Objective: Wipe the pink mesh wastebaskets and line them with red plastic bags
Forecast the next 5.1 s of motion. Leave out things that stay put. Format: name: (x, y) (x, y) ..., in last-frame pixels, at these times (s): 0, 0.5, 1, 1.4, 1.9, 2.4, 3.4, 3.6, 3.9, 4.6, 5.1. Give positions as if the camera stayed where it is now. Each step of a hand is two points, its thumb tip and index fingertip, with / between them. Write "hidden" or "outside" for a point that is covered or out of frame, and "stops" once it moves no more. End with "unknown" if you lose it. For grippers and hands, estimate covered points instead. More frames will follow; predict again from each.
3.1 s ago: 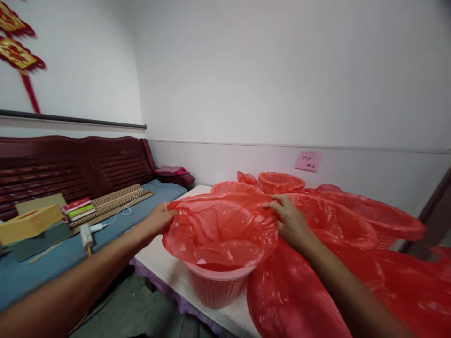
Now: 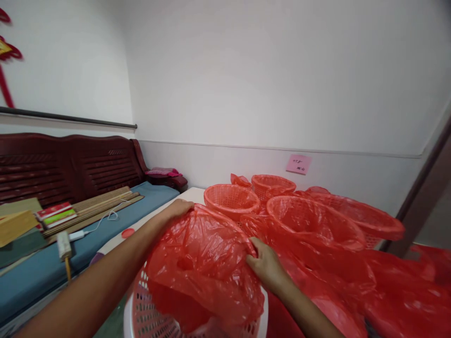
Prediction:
red plastic bag: (204, 268) (207, 266) (210, 261) (209, 253) (207, 251) (209, 243) (202, 247) (202, 247) (203, 248) stops
pink mesh wastebasket: (199, 296) (204, 294) (208, 293) (211, 279) (211, 272) (210, 268) (202, 270) stops
right hand: (250, 255)/(242, 247) (253, 253)/(250, 222) (254, 249)/(246, 236) (252, 246)/(246, 235) (251, 242)/(247, 235) (246, 237)/(248, 225) (244, 233)/(247, 226) (250, 240)/(246, 240) (252, 251)/(253, 252) (249, 277)/(242, 279) (244, 254)/(252, 247)

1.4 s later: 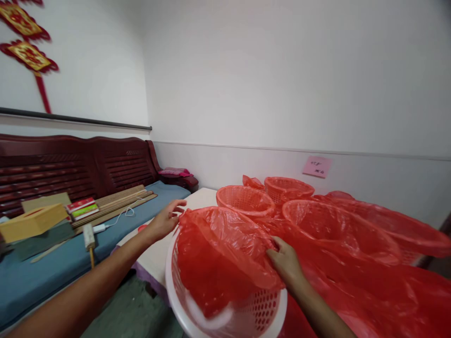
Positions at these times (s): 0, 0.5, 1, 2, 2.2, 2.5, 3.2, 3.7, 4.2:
red plastic bag: (224, 253) (221, 251) (223, 244) (216, 247) (217, 247) (218, 248) stops
pink mesh wastebasket: (225, 280) (225, 273) (223, 269) (216, 270) stops
left hand: (181, 218)/(188, 207) (182, 226)/(188, 225) (165, 238)/(173, 232) (188, 285)/(201, 278) (188, 285)/(201, 279) (188, 282)/(199, 282) (189, 282)/(197, 288) (189, 286)/(200, 292) (164, 257)/(172, 254)
right hand: (269, 250)/(261, 239) (267, 246)/(262, 238) (262, 240)/(263, 229) (260, 236)/(262, 229) (266, 243)/(261, 243) (269, 255)/(269, 256) (266, 282)/(259, 283) (261, 258)/(268, 252) (255, 260)/(261, 251)

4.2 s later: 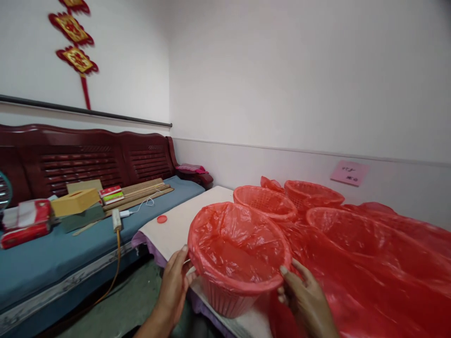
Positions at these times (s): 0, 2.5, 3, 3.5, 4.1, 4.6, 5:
red plastic bag: (238, 248) hidden (236, 259) (239, 247) stops
pink mesh wastebasket: (237, 265) hidden (235, 276) (237, 270) (239, 265) stops

